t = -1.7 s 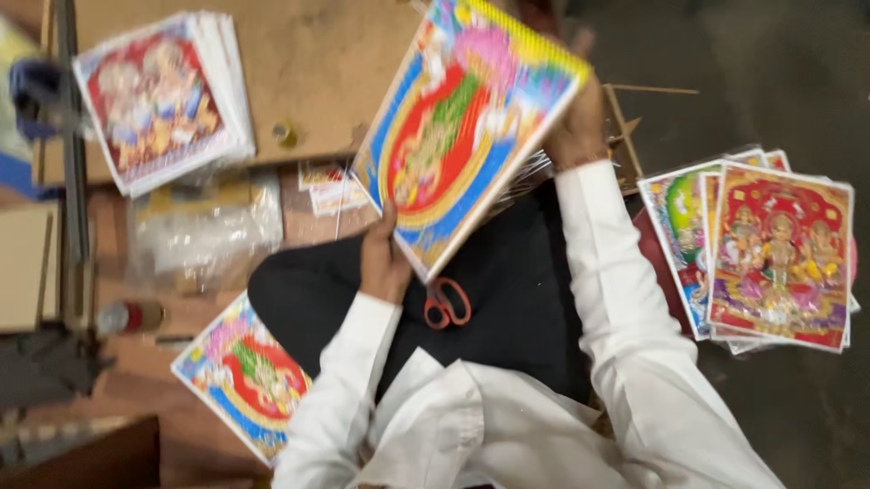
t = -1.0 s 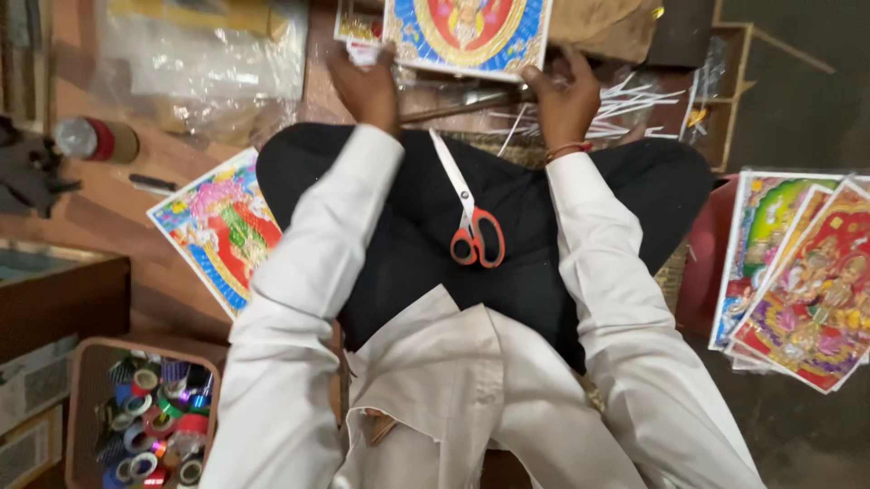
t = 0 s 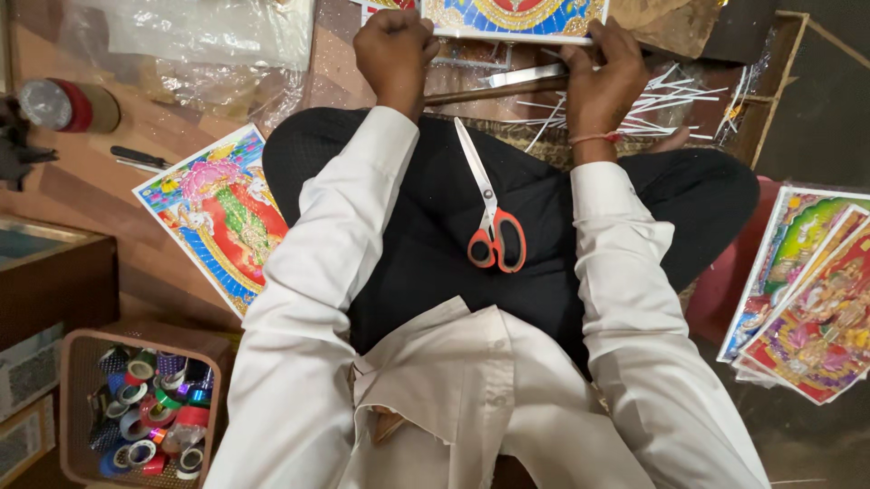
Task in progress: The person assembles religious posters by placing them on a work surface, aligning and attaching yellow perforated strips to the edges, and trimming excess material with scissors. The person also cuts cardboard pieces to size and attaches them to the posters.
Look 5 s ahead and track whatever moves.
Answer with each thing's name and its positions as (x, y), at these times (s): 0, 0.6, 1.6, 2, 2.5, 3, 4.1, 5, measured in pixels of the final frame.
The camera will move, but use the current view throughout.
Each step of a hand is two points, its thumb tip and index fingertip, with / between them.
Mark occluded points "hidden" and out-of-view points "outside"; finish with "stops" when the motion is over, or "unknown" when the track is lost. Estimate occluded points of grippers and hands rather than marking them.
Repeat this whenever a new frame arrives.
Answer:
left hand: (425, 22)/(417, 11) (420, 33)/(416, 26) (425, 30)/(418, 17) (444, 17)/(443, 26) (439, 14)/outside (434, 17)/outside (496, 36)/(489, 45) (440, 30)/outside
right hand: (569, 51)/(593, 23) (589, 44)/(597, 41) (595, 27)/(591, 37) (590, 29)/(591, 36) (585, 28)/(587, 32) (583, 28)/(583, 31) (577, 30)/(575, 36) (564, 32)/(603, 15)

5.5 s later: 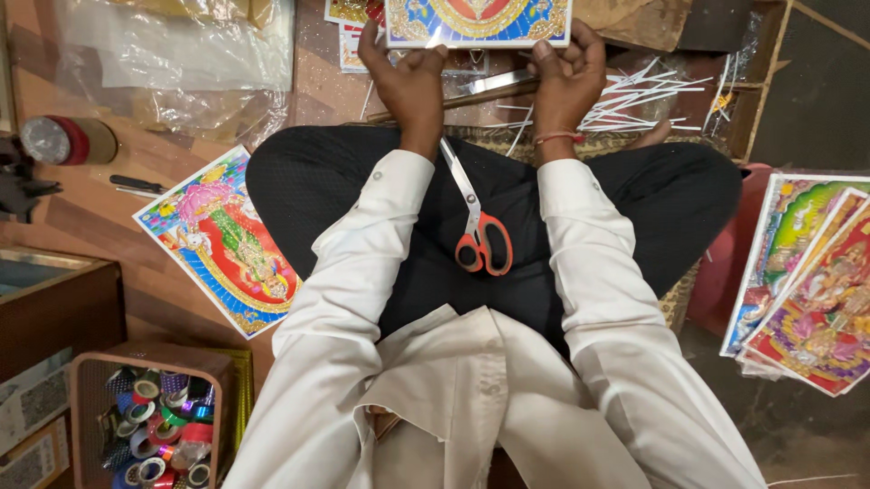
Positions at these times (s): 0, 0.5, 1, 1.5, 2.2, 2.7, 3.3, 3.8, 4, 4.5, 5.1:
deity poster mounted on a board: (478, 16) outside (610, 28) (547, 119) (391, 212) (341, 256) (314, 284) (320, 346) (412, 319) (339, 302) (347, 298)
left hand: (440, 47)/(379, 23) (482, 43)/(480, 26) (510, 45)/(524, 58) (463, 49)/(376, 20) (218, 114)/(180, 61) (73, 182)/(9, 128) (179, 324)/(133, 288) (242, 413)/(189, 341) (346, 383)/(347, 369) (242, 253)/(318, 223) (196, 243)/(295, 240)
right hand: (539, 31)/(572, 6) (540, 65)/(602, 4) (664, 149)/(663, 109) (639, 175)/(664, 146) (556, 189)/(559, 146) (545, 227)/(524, 160) (485, 239)/(460, 195) (482, 262)/(451, 250) (462, 249)/(435, 234) (508, 180)/(510, 169) (477, 223)/(476, 203)

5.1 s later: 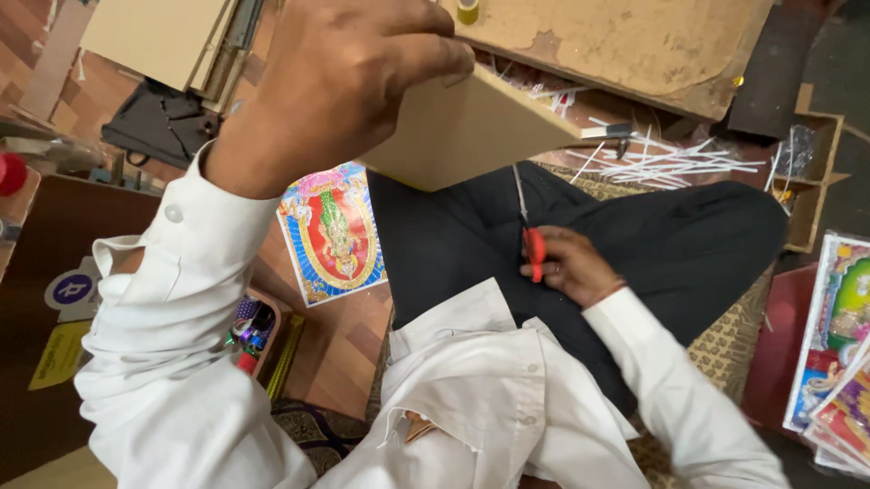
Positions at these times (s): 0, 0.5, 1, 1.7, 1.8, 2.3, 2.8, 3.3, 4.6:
deity poster mounted on a board: (455, 129) (466, 156) (478, 165) (477, 169) (476, 169) (477, 169) (474, 169) (471, 171) (484, 167)
orange-handled scissors: (526, 224) (628, 225) (612, 232) (613, 240) (618, 232) (608, 245) (602, 241) (602, 243) (572, 214)
left hand: (392, 62)/(446, 62) (404, 129)/(438, 118) (420, 139)/(444, 128) (423, 149)/(447, 135) (425, 149)/(449, 137) (421, 150)/(446, 135) (428, 149)/(449, 139) (430, 150)/(451, 139) (441, 138)/(483, 102)
right hand: (533, 240)/(535, 231) (606, 310)/(633, 213) (609, 308)/(622, 223) (600, 316)/(621, 232) (599, 313)/(622, 225) (606, 327)/(613, 242) (601, 306)/(612, 236) (596, 292)/(610, 241) (570, 268)/(583, 211)

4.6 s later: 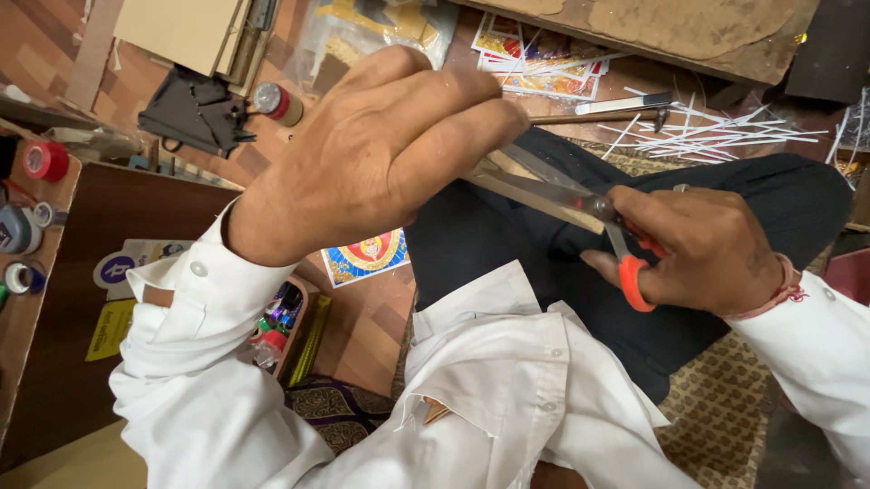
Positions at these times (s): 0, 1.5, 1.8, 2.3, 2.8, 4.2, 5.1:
orange-handled scissors: (598, 208) (706, 145) (640, 105) (644, 107) (737, 54) (759, 125) (691, 129)
left hand: (459, 146)/(501, 113) (436, 133)/(481, 124) (453, 132)/(496, 128) (461, 137)/(509, 127) (471, 130)/(514, 126) (461, 136)/(503, 135) (448, 133)/(480, 124)
right hand: (596, 262)/(611, 204) (638, 230)/(681, 148) (613, 203)/(615, 117) (627, 200)/(629, 112) (670, 183)/(677, 99) (672, 240)/(722, 122) (638, 225)/(646, 142)

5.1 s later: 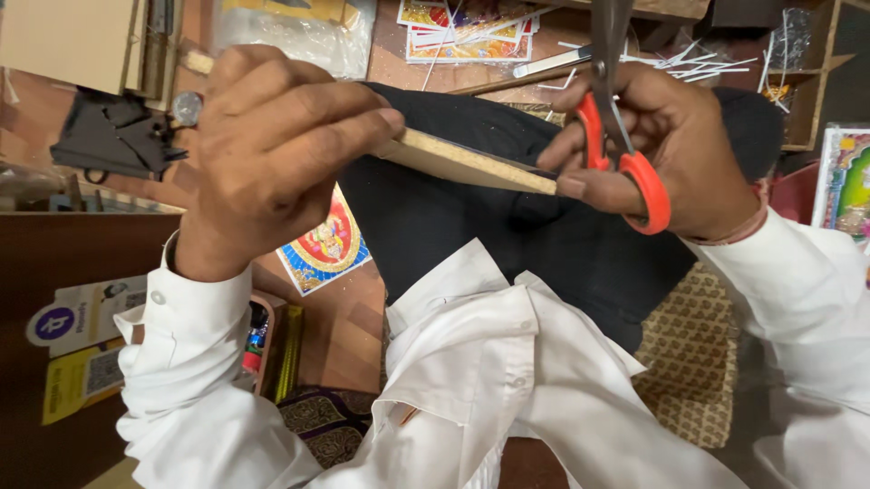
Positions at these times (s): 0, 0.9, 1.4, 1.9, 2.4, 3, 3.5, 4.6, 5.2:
deity poster mounted on a board: (435, 159) (404, 154) (354, 139) (384, 180) (377, 183) (391, 187) (397, 190) (416, 185) (447, 185)
orange-handled scissors: (605, 84) (540, 51) (577, 19) (565, 161) (545, 191) (521, 193) (522, 184) (493, 173) (584, 62)
left hand: (360, 130)/(387, 117) (339, 118)/(365, 95) (254, 65)/(212, 4) (322, 164)/(312, 132) (336, 174)/(322, 143) (351, 181)/(340, 147) (352, 177)/(344, 139) (391, 184)/(388, 151) (430, 171)/(417, 114)
right hand: (572, 188)/(566, 103) (520, 166)/(519, 64) (531, 140)/(545, 62) (577, 284)/(560, 143) (560, 272)/(552, 189) (535, 295)/(531, 178) (524, 272)/(533, 182) (503, 266)/(504, 157) (535, 204)/(547, 97)

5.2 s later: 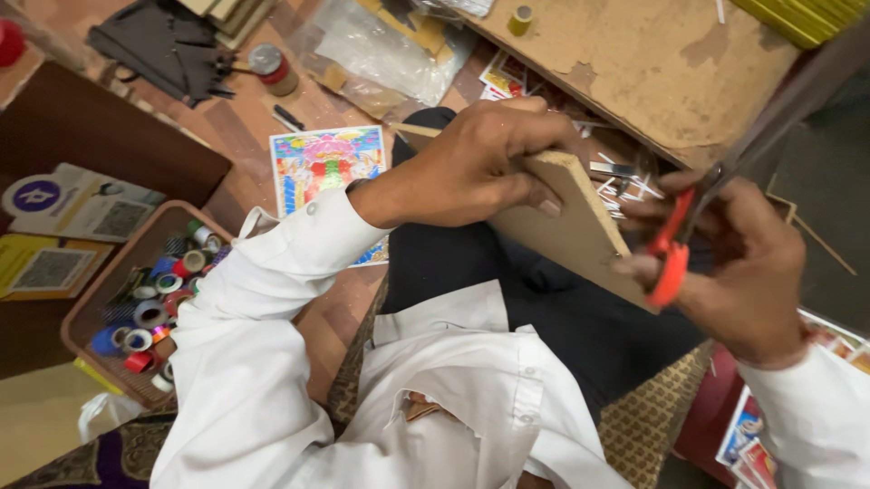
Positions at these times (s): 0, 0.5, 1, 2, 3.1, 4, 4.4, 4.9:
deity poster mounted on a board: (557, 224) (588, 220) (677, 81) (489, 132) (512, 120) (536, 109) (540, 105) (552, 111)
orange-handled scissors: (714, 177) (780, 147) outside (595, 202) (583, 250) (592, 240) (586, 257) (614, 244)
left hand: (551, 207)/(571, 159) (639, 175)/(698, 69) (548, 186)/(566, 182) (496, 194)/(506, 180) (524, 193)/(536, 170) (521, 219)/(537, 204) (523, 224)/(538, 201) (522, 239)/(532, 203)
right hand: (624, 267)/(668, 190) (683, 202)/(749, 148) (761, 153)/(834, 157) (532, 204)/(562, 197) (540, 318)/(550, 268) (536, 287)/(560, 250) (541, 293)/(557, 248) (559, 261)/(583, 235)

